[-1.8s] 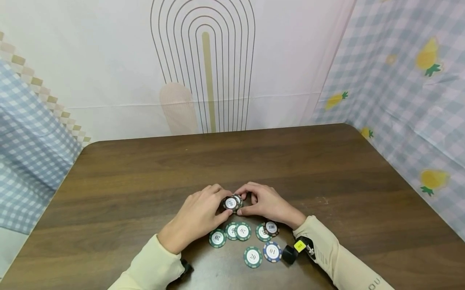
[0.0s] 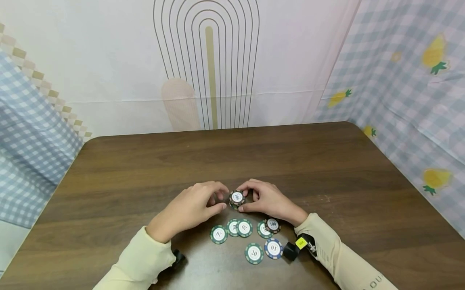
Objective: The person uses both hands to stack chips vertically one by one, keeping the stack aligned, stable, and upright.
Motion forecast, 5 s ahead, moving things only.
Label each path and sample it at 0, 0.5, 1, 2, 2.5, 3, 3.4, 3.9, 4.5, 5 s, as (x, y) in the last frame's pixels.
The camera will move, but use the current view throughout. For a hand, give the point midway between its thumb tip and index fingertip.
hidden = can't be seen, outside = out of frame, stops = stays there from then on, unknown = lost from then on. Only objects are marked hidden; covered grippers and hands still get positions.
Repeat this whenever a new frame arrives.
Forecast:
green 20 poker chip: (219, 234) (219, 234) (219, 234) (219, 235) (218, 231) (220, 224) (220, 217) (222, 211) (215, 209) (215, 208)
left hand: (229, 201) (222, 219) (221, 232) (220, 236) (219, 231) (222, 225) (222, 219) (224, 213) (220, 211) (216, 207)

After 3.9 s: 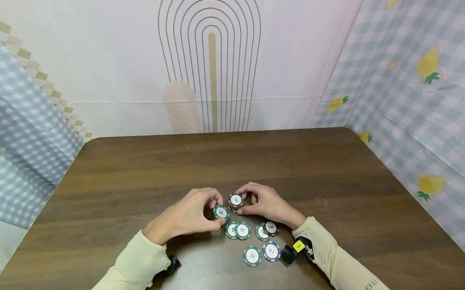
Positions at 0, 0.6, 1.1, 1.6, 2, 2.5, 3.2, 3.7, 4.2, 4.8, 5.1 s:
green 20 poker chip: (221, 213) (214, 211) (214, 210) (215, 210) (214, 211) (214, 210) (222, 200) (227, 199) (230, 200) (232, 199) (235, 199)
left hand: (223, 214) (219, 213) (215, 209) (217, 210) (216, 212) (215, 213) (222, 202) (228, 201) (231, 201) (233, 200) (236, 200)

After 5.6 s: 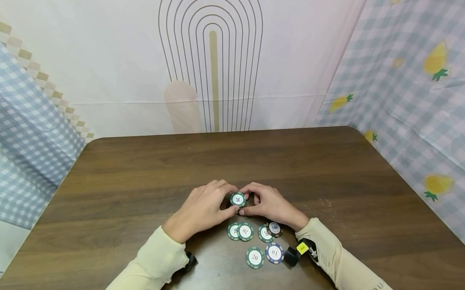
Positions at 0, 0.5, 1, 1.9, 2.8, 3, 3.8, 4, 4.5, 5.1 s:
green 20 poker chip: (245, 231) (245, 231) (245, 231) (245, 231) (245, 231) (245, 231) (240, 228) (239, 225) (235, 212) (232, 202)
left hand: (239, 200) (239, 207) (240, 216) (244, 231) (246, 232) (246, 232) (241, 228) (240, 226) (237, 214) (234, 204)

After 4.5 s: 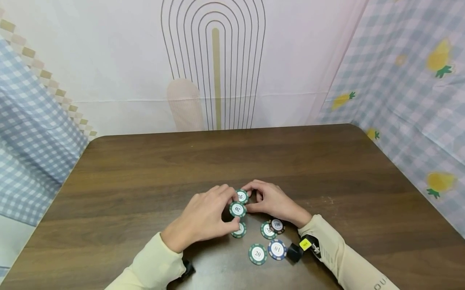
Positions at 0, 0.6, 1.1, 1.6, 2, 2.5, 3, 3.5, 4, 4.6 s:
green 20 poker chip: (238, 209) (235, 200) (235, 197) (239, 196) stops
left hand: (239, 211) (237, 201) (237, 199) (240, 198) (242, 198) (239, 199) (236, 209) (235, 222) (240, 228) (240, 229)

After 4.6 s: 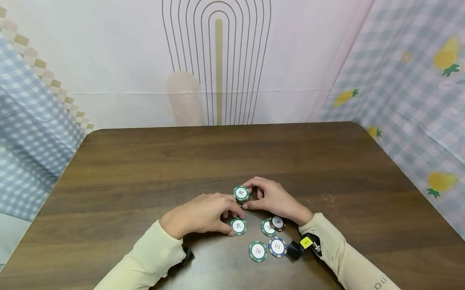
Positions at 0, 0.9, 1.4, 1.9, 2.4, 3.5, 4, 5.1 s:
green 20 poker chip: (238, 226) (235, 228) (234, 221) (236, 209) (237, 197) (241, 193) stops
left hand: (241, 226) (235, 229) (234, 223) (236, 209) (238, 198) (243, 195) (241, 198) (244, 199)

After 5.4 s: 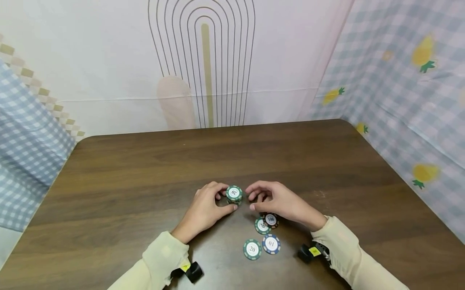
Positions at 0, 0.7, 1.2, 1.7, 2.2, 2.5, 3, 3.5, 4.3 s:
dark brown 100 poker chip: (270, 220) (270, 220) (270, 220) (271, 219) (269, 214) (267, 208) (259, 199) (249, 195) (236, 191)
right hand: (250, 200) (265, 215) (269, 220) (268, 220) (268, 215) (266, 209) (258, 202) (249, 197) (237, 193)

